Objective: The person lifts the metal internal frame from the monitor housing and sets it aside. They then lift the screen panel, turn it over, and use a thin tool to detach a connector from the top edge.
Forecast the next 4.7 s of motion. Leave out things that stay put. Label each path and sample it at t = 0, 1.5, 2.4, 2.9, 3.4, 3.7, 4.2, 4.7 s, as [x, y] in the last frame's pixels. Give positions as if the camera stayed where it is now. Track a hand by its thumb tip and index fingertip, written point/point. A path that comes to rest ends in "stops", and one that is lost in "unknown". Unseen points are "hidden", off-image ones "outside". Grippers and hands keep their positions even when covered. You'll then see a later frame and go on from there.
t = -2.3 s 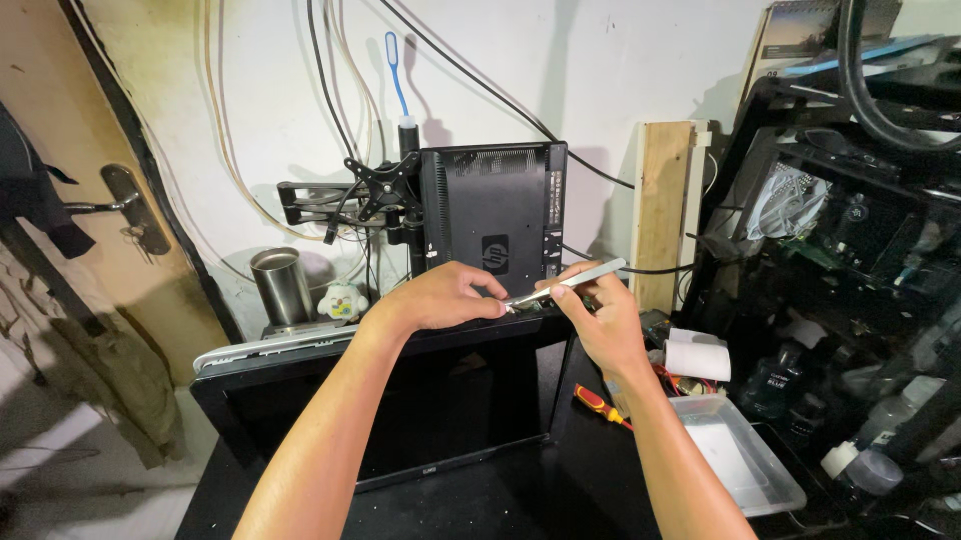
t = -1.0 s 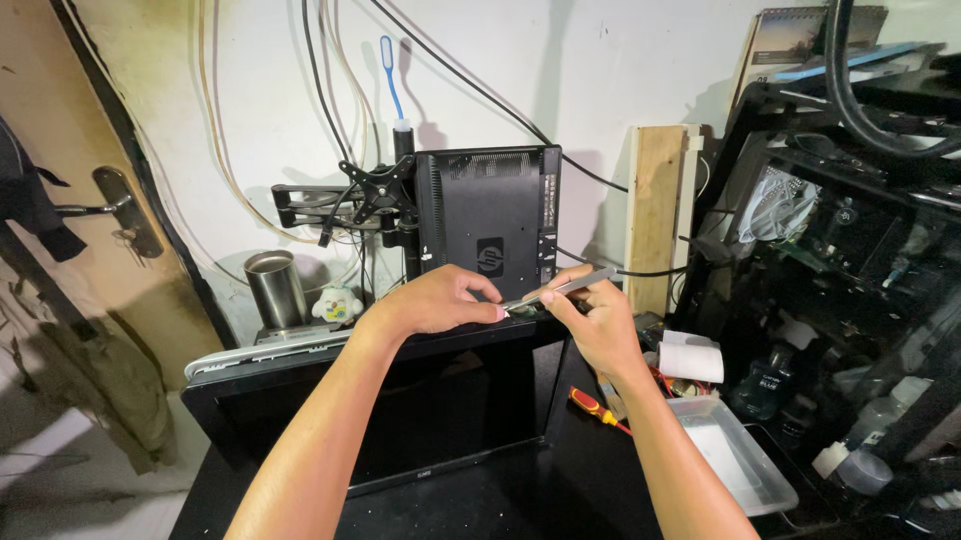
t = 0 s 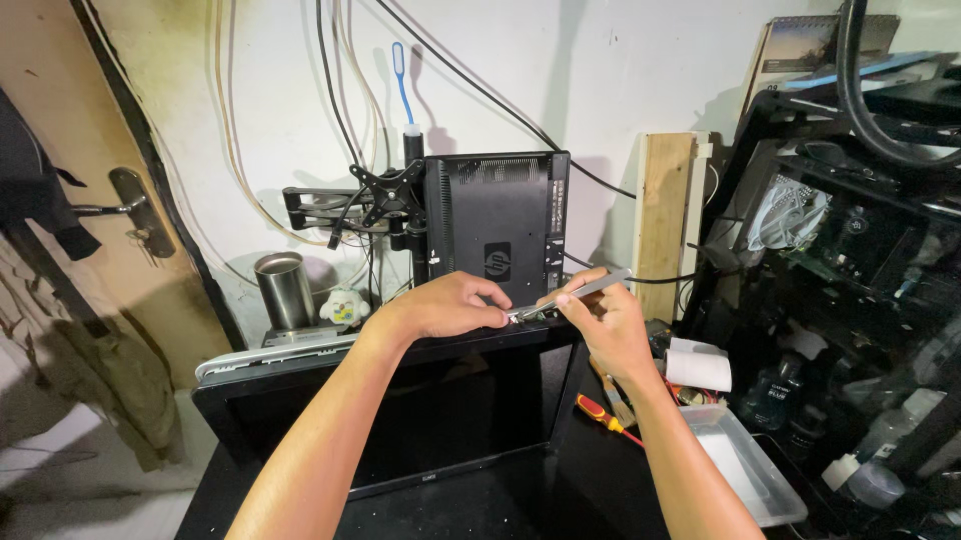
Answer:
right hand: [564, 297]/[570, 292] [559, 310]/[560, 301] [553, 301]/[553, 292] [543, 299]/[545, 293] [543, 297]/[544, 296] [551, 298]/[552, 294] [558, 297]/[559, 293] [557, 298]/[557, 288]

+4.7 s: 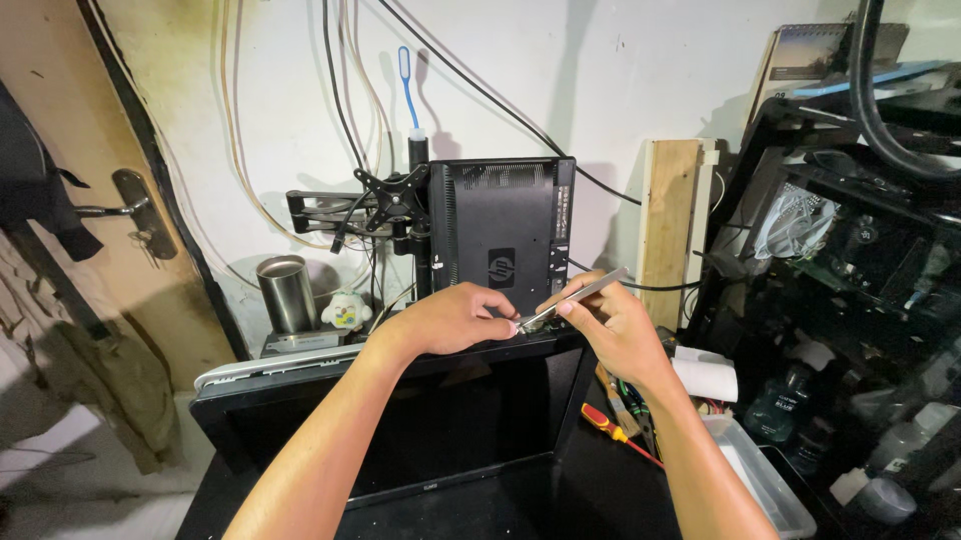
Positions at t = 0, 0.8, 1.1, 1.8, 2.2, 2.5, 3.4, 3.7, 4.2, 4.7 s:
silver metal tweezers: [574, 299] [571, 295] [571, 294] [573, 295] [571, 294] [571, 295] [574, 296] [572, 308] [563, 315] [557, 312]
left hand: [511, 333]/[513, 325] [510, 334]/[513, 324] [509, 327]/[512, 319] [492, 334]/[502, 324] [497, 341]/[500, 337] [496, 353]/[493, 338] [496, 355]/[507, 332] [496, 354]/[501, 333] stops
right hand: [562, 307]/[562, 297] [553, 301]/[560, 300] [551, 296]/[564, 297] [554, 296]/[560, 301] [552, 294]/[561, 297] [555, 292]/[563, 294] [557, 296]/[567, 295] [567, 310]/[571, 300] [552, 322]/[558, 316] [538, 325]/[537, 311]

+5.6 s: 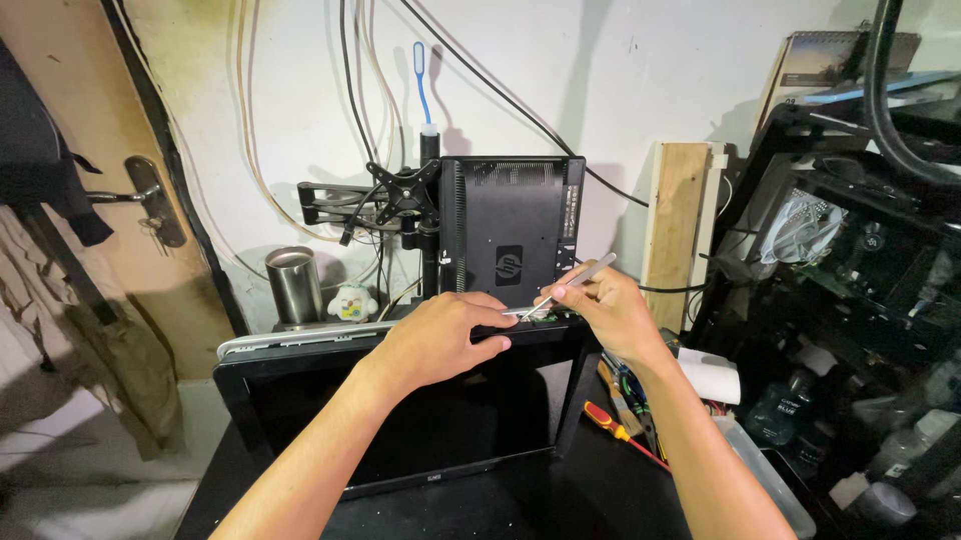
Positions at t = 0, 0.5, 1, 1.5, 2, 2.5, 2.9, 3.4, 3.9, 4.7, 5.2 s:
right hand: [558, 285]/[556, 290] [559, 287]/[560, 289] [563, 288]/[562, 290] [565, 290]/[564, 290] [568, 287]/[568, 291] [573, 292]/[575, 288] [567, 297]/[573, 296] [565, 296]/[573, 295] [566, 284]/[567, 289] [561, 289]/[562, 295] [564, 288]/[571, 286]

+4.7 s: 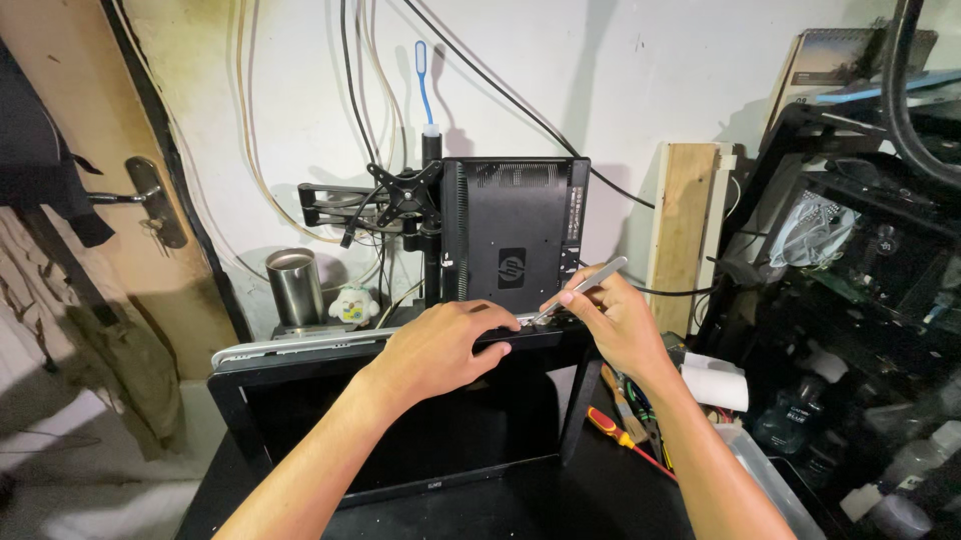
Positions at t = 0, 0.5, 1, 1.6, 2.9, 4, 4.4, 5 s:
left hand: [503, 350]/[510, 331] [505, 348]/[502, 332] [500, 352]/[504, 337] [501, 358]/[496, 337] [500, 369]/[488, 327] [509, 328]/[514, 328] [509, 332]/[510, 331] [513, 344]/[515, 323]
right hand: [566, 293]/[566, 299] [568, 292]/[575, 290] [559, 289]/[569, 289] [557, 282]/[567, 292] [558, 279]/[566, 286] [562, 288]/[568, 291] [575, 297]/[584, 293] [570, 308]/[590, 297]

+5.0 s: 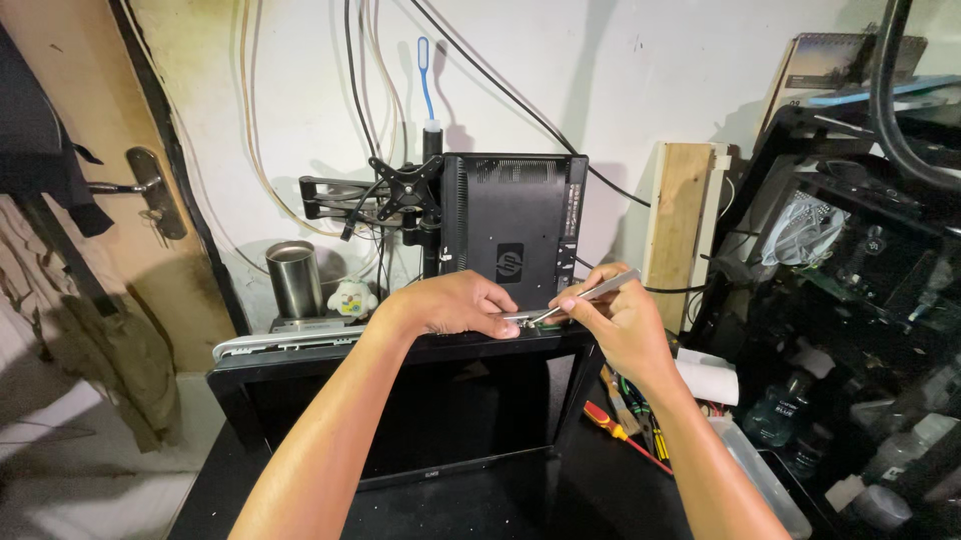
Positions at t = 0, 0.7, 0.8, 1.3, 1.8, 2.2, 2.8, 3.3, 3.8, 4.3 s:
right hand: [568, 302]/[589, 290] [562, 292]/[587, 284] [563, 290]/[586, 285] [567, 294]/[584, 288] [569, 312]/[580, 311] [566, 303]/[577, 298] [562, 294]/[572, 294] [565, 295]/[579, 291] [558, 294]/[568, 289] [562, 283]/[575, 283]

